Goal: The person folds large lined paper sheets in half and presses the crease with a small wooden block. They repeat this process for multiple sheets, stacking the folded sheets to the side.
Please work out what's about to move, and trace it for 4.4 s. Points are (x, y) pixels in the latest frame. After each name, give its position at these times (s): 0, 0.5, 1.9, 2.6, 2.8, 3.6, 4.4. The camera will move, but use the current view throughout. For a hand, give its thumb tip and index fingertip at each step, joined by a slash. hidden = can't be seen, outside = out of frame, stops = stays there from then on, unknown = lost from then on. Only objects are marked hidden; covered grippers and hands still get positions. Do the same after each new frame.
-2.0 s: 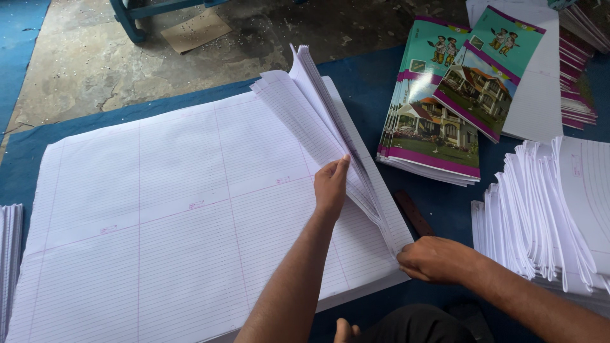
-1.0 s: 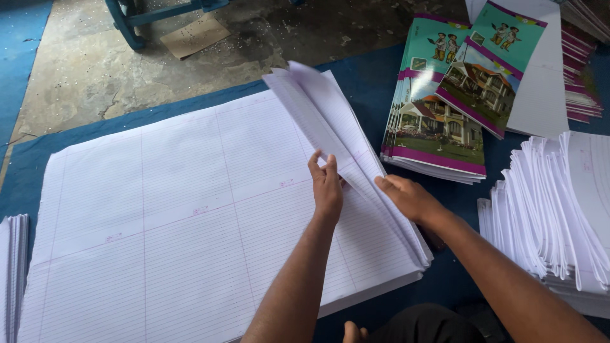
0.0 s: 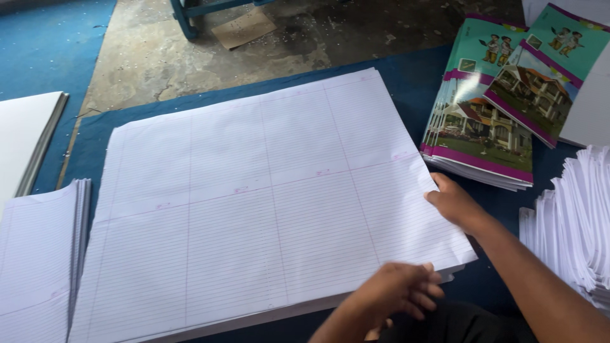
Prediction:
left hand: (420, 266)/(431, 277) (353, 271)/(369, 280) (77, 307)/(88, 301) (97, 247)/(95, 243) (96, 244)/(95, 237) (106, 241)/(95, 231) (113, 225)/(111, 221)
right hand: (426, 193)/(424, 180) (424, 192)/(423, 179) (438, 198)/(441, 191) (431, 171)/(440, 161) (428, 164)/(440, 155) (429, 173)/(435, 158) (422, 161)/(435, 143)

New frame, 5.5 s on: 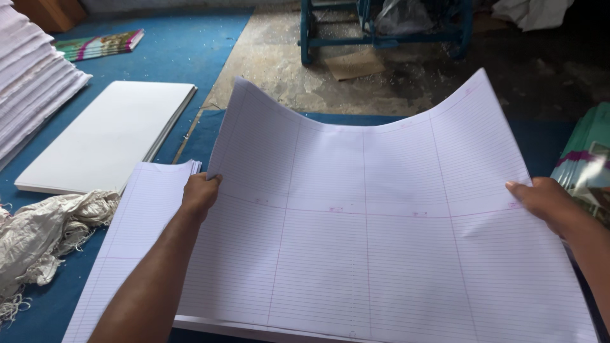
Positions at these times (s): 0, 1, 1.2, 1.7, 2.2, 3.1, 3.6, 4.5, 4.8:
bunch of large lined paper sheets: (366, 213) (349, 90) (352, 93) (353, 97) (358, 126) (373, 228) (377, 222) stops
left hand: (220, 176)/(222, 185) (171, 137)/(179, 130) (182, 147)/(178, 139) (177, 141)/(188, 145) (150, 111)/(155, 117) (224, 176)/(216, 182) (213, 188)/(211, 187) (213, 197)/(212, 193) (210, 206)/(208, 206)
right hand: (511, 186)/(520, 195) (536, 126)/(528, 131) (527, 131)/(527, 134) (536, 124)/(528, 131) (577, 100)/(575, 111) (525, 195)/(543, 199) (525, 210)/(541, 205) (534, 216)/(542, 208) (536, 225)/(539, 224)

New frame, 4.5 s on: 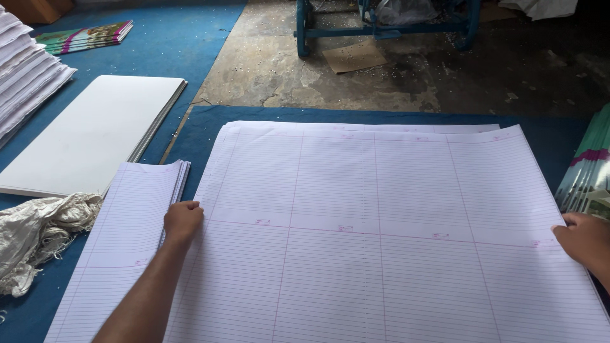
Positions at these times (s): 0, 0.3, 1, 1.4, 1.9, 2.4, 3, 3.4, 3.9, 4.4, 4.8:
bunch of large lined paper sheets: (379, 234) (378, 235) (383, 238) (383, 242) (382, 242) (373, 208) (363, 116) (377, 81) (370, 85) (379, 91) (380, 69)
left hand: (200, 209)/(198, 204) (195, 219)/(194, 218) (200, 221)/(197, 215) (220, 196)/(210, 202) (223, 193)/(221, 202) (204, 161)/(209, 177) (132, 121)/(152, 129) (146, 135)/(166, 142) (177, 146)/(188, 150) (177, 141)/(191, 149) (160, 132)/(178, 146)
right hand: (554, 227)/(562, 218) (556, 237)/(559, 235) (559, 240)/(561, 238) (549, 231)/(559, 233) (533, 224)/(546, 232) (547, 168)/(562, 194) (593, 109)/(583, 111) (591, 119)/(579, 137) (556, 128)/(569, 131) (583, 114)/(572, 107) outside/(597, 89)

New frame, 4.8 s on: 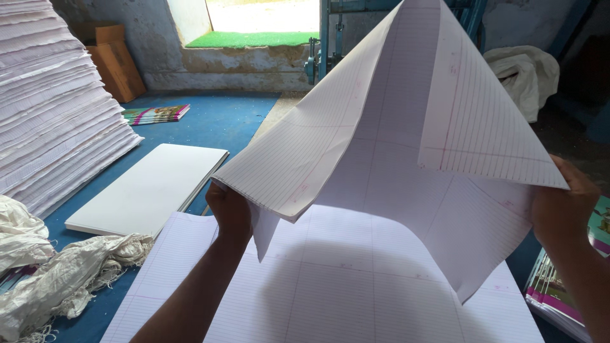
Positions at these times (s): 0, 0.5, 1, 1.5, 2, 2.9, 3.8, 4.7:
bunch of large lined paper sheets: (383, 145) (383, 156) (367, 167) (366, 232) (375, 284) (381, 285) (380, 285) (422, 285)
left hand: (234, 175)/(243, 185) (236, 177)/(242, 174) (207, 142)/(219, 155) (219, 161)/(220, 177) (243, 205)/(240, 215) (236, 235)/(232, 236) (224, 264)/(219, 263) (258, 271)/(254, 274)
right hand: (540, 168)/(534, 168) (525, 175)/(523, 176) (540, 141)/(542, 153) (519, 168)/(527, 185) (518, 240)/(530, 250) (527, 281)/(541, 277) (544, 307)/(550, 315) (578, 292)/(581, 303)

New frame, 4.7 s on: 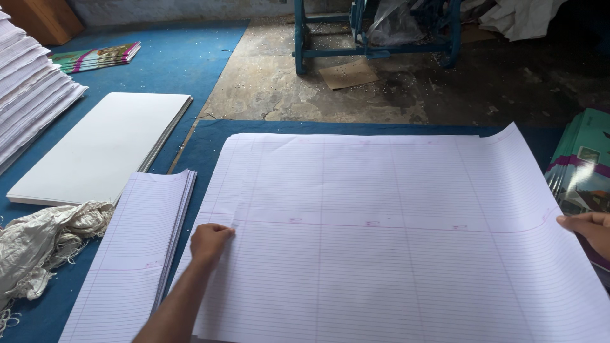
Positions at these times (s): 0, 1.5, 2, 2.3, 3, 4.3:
bunch of large lined paper sheets: (406, 229) (396, 220) (362, 223) (352, 225) (348, 225) (338, 225)
left hand: (233, 231)/(229, 235) (258, 228)/(260, 224) (282, 225)/(263, 241) (286, 221)/(269, 237) (272, 229)/(263, 226) (251, 224)/(249, 218)
right hand: (559, 220)/(560, 230) (342, 227)/(345, 231) (295, 227)/(300, 233) (282, 228)/(285, 237) (278, 234)/(284, 238) (393, 214)/(408, 199)

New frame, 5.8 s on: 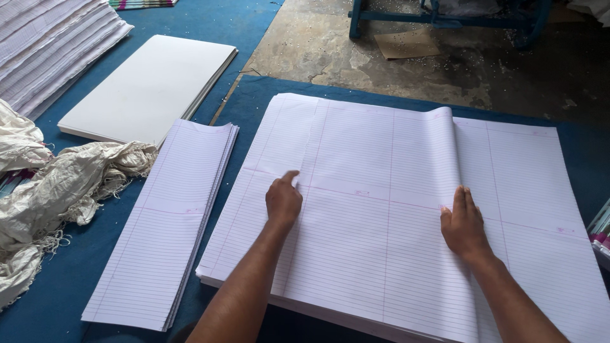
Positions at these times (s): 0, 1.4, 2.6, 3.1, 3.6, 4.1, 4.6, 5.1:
small dark wooden block: hidden hidden outside (486, 261) (470, 269) (470, 234) (465, 197) (466, 161)
left hand: (294, 189)/(297, 178) (349, 231)/(348, 189) (348, 229)/(347, 188) (347, 229)/(347, 188) (348, 228)/(346, 187) (350, 227)/(349, 182) (348, 226)/(351, 176) (349, 223)/(352, 171)
right hand: (444, 208)/(463, 187) (606, 313)/outside outside (487, 268)/(475, 241) (471, 278)/(462, 256) (471, 241)/(466, 221) (465, 202)/(461, 186) (462, 164)/(463, 150)

